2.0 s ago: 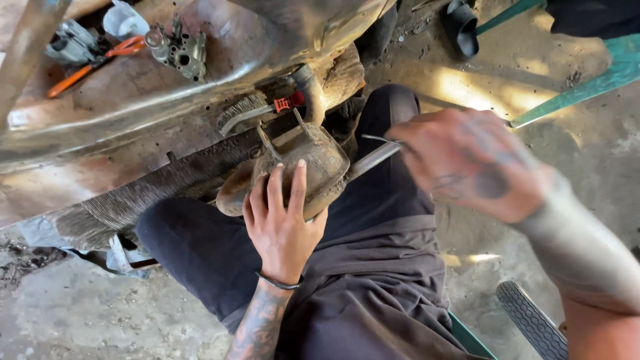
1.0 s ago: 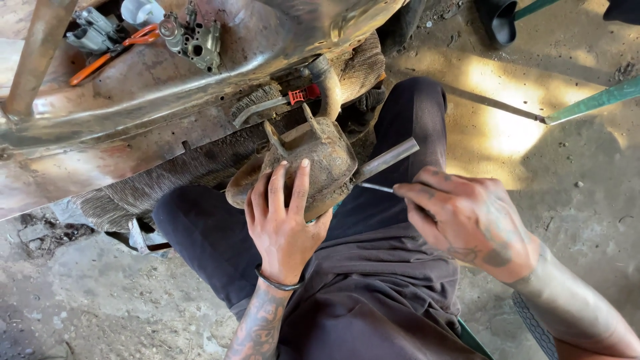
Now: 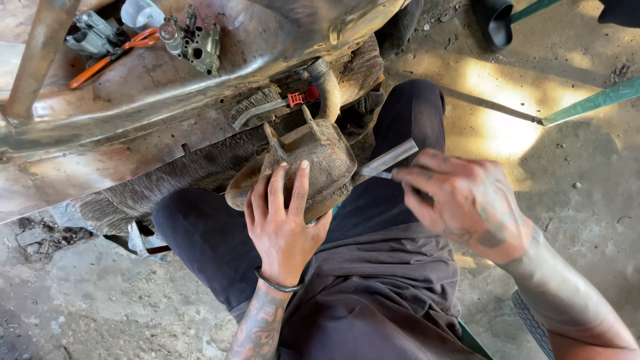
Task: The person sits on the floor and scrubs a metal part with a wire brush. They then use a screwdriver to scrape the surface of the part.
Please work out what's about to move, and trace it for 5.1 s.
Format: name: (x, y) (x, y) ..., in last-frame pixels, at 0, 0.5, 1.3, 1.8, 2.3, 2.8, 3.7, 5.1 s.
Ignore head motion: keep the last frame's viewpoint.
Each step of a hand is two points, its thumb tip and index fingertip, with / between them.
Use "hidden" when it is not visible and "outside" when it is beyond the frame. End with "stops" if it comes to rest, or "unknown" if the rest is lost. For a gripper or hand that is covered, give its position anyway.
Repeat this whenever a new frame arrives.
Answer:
thin screwdriver: (393, 176) (394, 160) (387, 175) (387, 180) (388, 178) (387, 173) (384, 179) hidden
left hand: (328, 193)/(303, 162) (327, 194)/(303, 162) (329, 195)/(303, 162) (329, 195)/(302, 162) (327, 194)/(301, 162) (328, 194)/(302, 163) (330, 196)/(308, 164) (339, 208)/(333, 175)
right hand: (404, 184)/(393, 173) (400, 174)/(389, 167) (398, 187)/(388, 175) (400, 181)/(388, 172) (399, 183)/(389, 171) (399, 180)/(386, 173) (433, 207)/(393, 172) (395, 230)/(386, 186)

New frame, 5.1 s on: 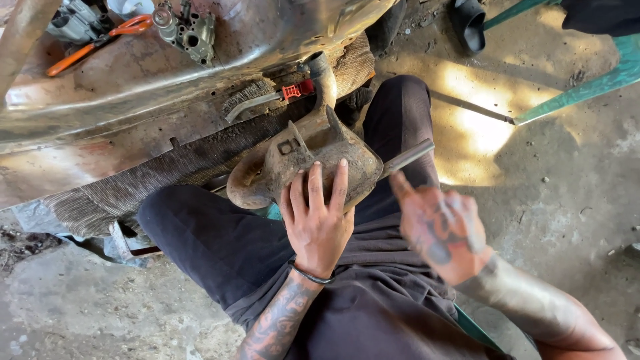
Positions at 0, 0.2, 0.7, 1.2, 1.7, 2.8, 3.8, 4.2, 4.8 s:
rusty metal exhaust muffler: (320, 160) (320, 161) (320, 160) (319, 159) (325, 159) (283, 142) (289, 146) (296, 146) (297, 148)
thin screwdriver: hidden hidden (392, 175) (399, 166) hidden (346, 139) (341, 146) (346, 145) (354, 146)
left hand: (345, 196)/(343, 161) (336, 194)/(343, 161) (338, 191)/(343, 161) (337, 191)/(342, 158) (340, 193)/(342, 160) (291, 181)/(267, 135) (300, 185)/(286, 141) (303, 186)/(295, 143) (299, 187)/(297, 142)
right hand: (400, 215)/(391, 173) (412, 210)/(386, 172) (409, 213)/(394, 175) (417, 208)/(401, 173) (400, 179)/(379, 169) (349, 147)/(336, 144) (357, 140)/(341, 145) (359, 136)/(343, 145) (357, 144)/(353, 143)

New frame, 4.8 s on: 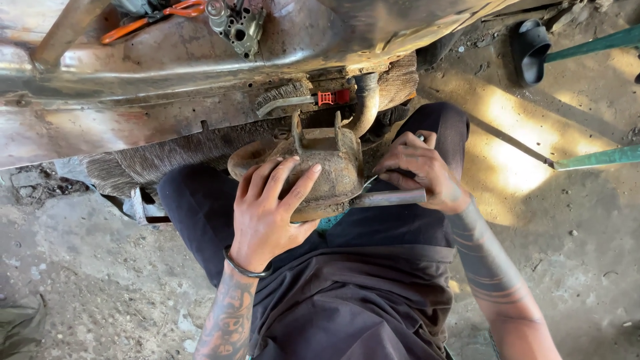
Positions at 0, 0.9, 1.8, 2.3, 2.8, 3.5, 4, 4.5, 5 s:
thin screwdriver: (377, 177) (386, 168) (399, 163) (399, 169) (394, 174) (396, 178) (392, 175) (391, 212) (391, 244)
left hand: (313, 205)/(319, 165) (313, 201)/(320, 161) (325, 205)/(319, 160) (326, 204)/(320, 161) (325, 203)/(318, 158) (326, 204)/(321, 160) (326, 201)/(319, 155) (327, 198)/(315, 147) (325, 201)/(319, 150)
right hand: (380, 176)/(376, 174) (403, 171)/(388, 173) (421, 162)/(402, 168) (416, 164)/(401, 171) (412, 172)/(397, 174) (414, 173)/(399, 178) (406, 175)/(396, 176) (417, 169)/(400, 169) (395, 254)/(387, 256)

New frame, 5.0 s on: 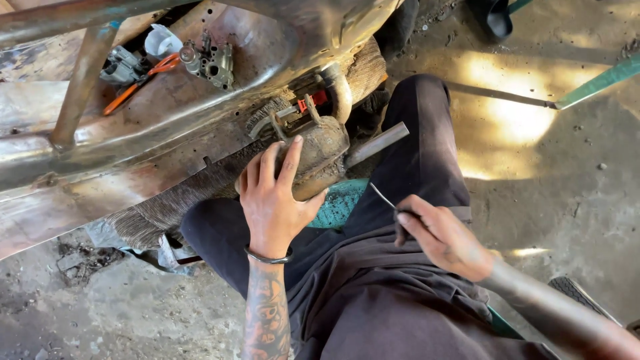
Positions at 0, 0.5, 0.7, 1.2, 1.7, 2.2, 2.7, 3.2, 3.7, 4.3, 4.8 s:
rusty metal exhaust muffler: (305, 156) (304, 155) (305, 154) (292, 153) (307, 158) stops
thin screwdriver: (395, 209) (381, 204) (364, 190) (372, 184) (362, 187) (383, 161) (384, 160) (379, 159) (349, 186) (349, 182) (375, 159)
left hand: (323, 188)/(299, 140) (322, 186)/(297, 140) (320, 187)/(295, 140) (306, 186)/(276, 138) (327, 189)/(301, 142) stops
right hand: (401, 217)/(396, 221) (386, 205)/(375, 213) (373, 192)/(361, 198) (377, 185)/(371, 184) (372, 191)/(359, 189) (398, 172)/(383, 167) (398, 174)/(384, 170) (393, 175)/(378, 170) (375, 191)/(355, 186) (377, 186)/(356, 181) (393, 174)/(375, 167)

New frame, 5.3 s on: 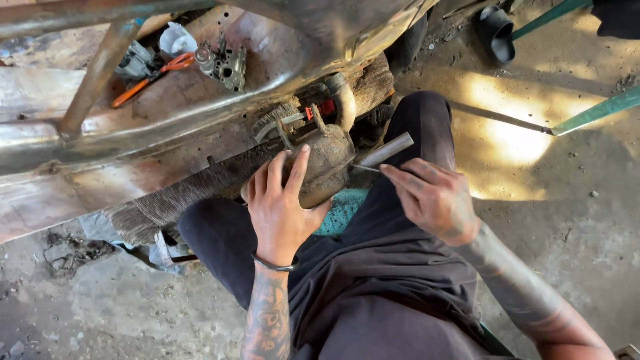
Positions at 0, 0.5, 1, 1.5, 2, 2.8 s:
thin screwdriver: (380, 171) (370, 176) (370, 177) (361, 170) (341, 190) (350, 177)
right hand: (399, 178)/(382, 174) (396, 181)/(377, 176) (390, 176)/(371, 173) (385, 176)/(360, 168) (360, 187)/(344, 187) (378, 197)/(358, 174)

